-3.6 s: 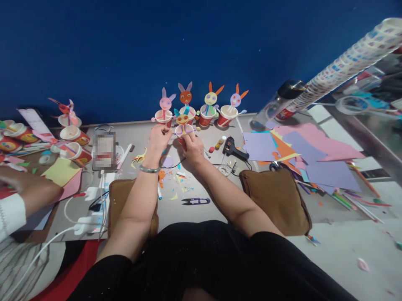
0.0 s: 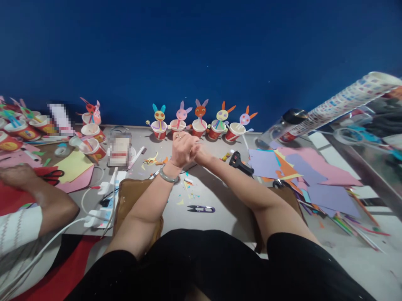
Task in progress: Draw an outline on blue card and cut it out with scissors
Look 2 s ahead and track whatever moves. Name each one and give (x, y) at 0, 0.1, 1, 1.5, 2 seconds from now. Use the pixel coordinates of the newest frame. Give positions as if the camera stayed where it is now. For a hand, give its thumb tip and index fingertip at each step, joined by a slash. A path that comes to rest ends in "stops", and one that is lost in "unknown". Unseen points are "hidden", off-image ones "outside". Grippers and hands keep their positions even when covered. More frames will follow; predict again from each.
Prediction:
left hand: (199, 144)/(198, 142) (198, 142)/(194, 147) (199, 219)/(198, 212) (205, 209)/(204, 208) (203, 211)/(203, 208)
right hand: (189, 152)/(187, 152) (206, 163)/(202, 162) (277, 205)/(271, 201) (253, 203)/(248, 200) (306, 174)/(292, 168)

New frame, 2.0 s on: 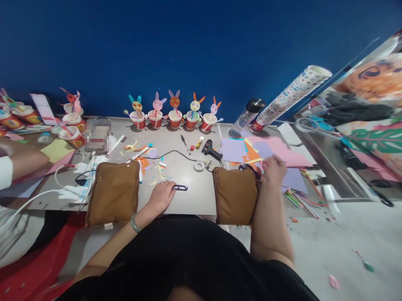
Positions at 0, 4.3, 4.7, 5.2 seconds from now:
purple thread snips: (178, 187) (146, 171) (139, 176) (139, 176)
large pink paper sheet: (286, 152) (294, 123) (212, 189) (189, 176)
left hand: (174, 189)/(175, 187) (142, 170)/(141, 170) (182, 187)/(178, 161) (170, 169)/(168, 170)
right hand: (260, 154)/(253, 151) (337, 125)/(335, 125) (219, 154)/(224, 153) (199, 168)/(203, 162)

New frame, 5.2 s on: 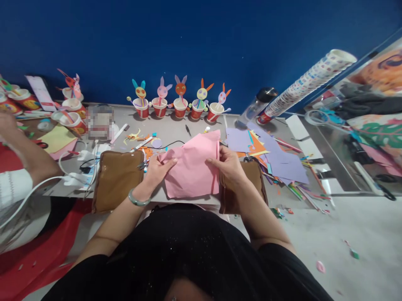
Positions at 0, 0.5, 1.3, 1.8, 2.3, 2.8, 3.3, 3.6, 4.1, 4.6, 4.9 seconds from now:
large pink paper sheet: (193, 167) (199, 165) (199, 172) (213, 189) (201, 171) (200, 172) (204, 179) (197, 172) (189, 177) (183, 174) (180, 175)
left hand: (177, 159)/(174, 160) (169, 166)/(171, 160) (167, 153)/(166, 149) (171, 175)/(180, 156) (170, 152)/(166, 158) (169, 160)/(166, 147) (168, 164)/(170, 155) (162, 154)/(169, 138) (179, 147)/(182, 140) (194, 216)/(198, 184) (186, 210)/(195, 188)
right hand: (207, 158)/(211, 152) (227, 166)/(222, 165) (218, 153)/(218, 154) (219, 162)/(220, 161) (221, 170)/(219, 163) (227, 167)/(230, 163) (230, 162)/(232, 160) (228, 171)/(226, 168) (216, 197)/(211, 180) (219, 161)/(218, 158) (243, 148)/(243, 144)

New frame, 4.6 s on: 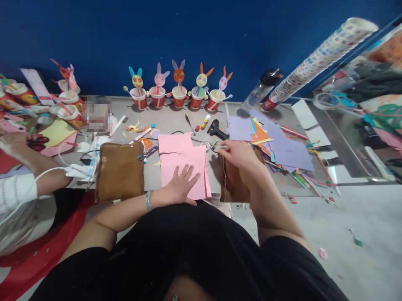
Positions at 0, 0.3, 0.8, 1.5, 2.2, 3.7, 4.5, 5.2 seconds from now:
black-handled scissors: (251, 147) (251, 147) (251, 147) (251, 147) (252, 147) (285, 149) (220, 149) (207, 149)
left hand: (195, 204)/(199, 174) (188, 199)/(196, 178) (190, 200)/(196, 180) (189, 198)/(196, 179) (188, 197)/(198, 178) (189, 186)/(194, 177) (181, 194)/(191, 183) (180, 192)/(190, 184)
right hand: (220, 149)/(219, 147) (246, 135)/(245, 131) (170, 156)/(168, 155) (152, 149)/(150, 150) (253, 147)/(260, 146) (279, 150)/(302, 149) (222, 155)/(231, 152) (210, 153)/(219, 153)

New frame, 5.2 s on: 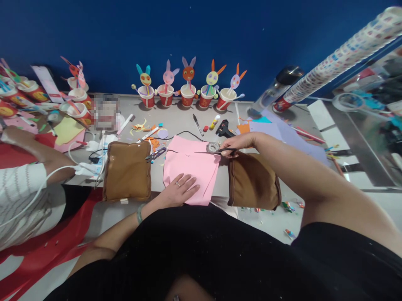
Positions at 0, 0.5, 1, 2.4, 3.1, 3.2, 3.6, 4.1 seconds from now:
large pink paper sheet: (191, 168) (192, 169) (191, 169) (193, 170) (171, 145) (168, 142) (219, 147) hidden
black-handled scissors: (217, 152) (217, 152) (212, 153) (210, 157) (221, 143) (225, 144) (262, 149) hidden
right hand: (220, 157)/(229, 156) (221, 156)/(230, 155) (214, 158)/(226, 155) (213, 164)/(223, 154) (223, 154)/(215, 155) (226, 158)/(214, 154) (242, 152)/(253, 153) unknown

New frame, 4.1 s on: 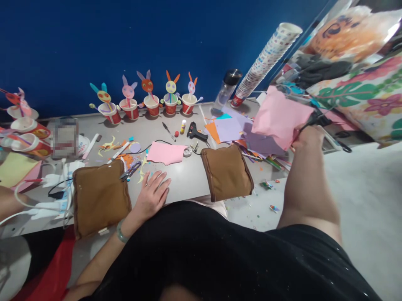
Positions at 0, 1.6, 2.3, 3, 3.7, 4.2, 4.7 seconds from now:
black-handled scissors: hidden (218, 121) (210, 118) (209, 117) (240, 99) (197, 141) (191, 155)
blue card: (223, 117) (215, 120) (214, 119) (213, 119) (214, 111) (170, 156) (168, 167)
left hand: (165, 189)/(171, 181) (171, 196)/(176, 193) (172, 198)/(177, 197) (170, 198)/(176, 195) (175, 173)/(167, 159) (166, 163)/(165, 165) (169, 178)/(173, 176)

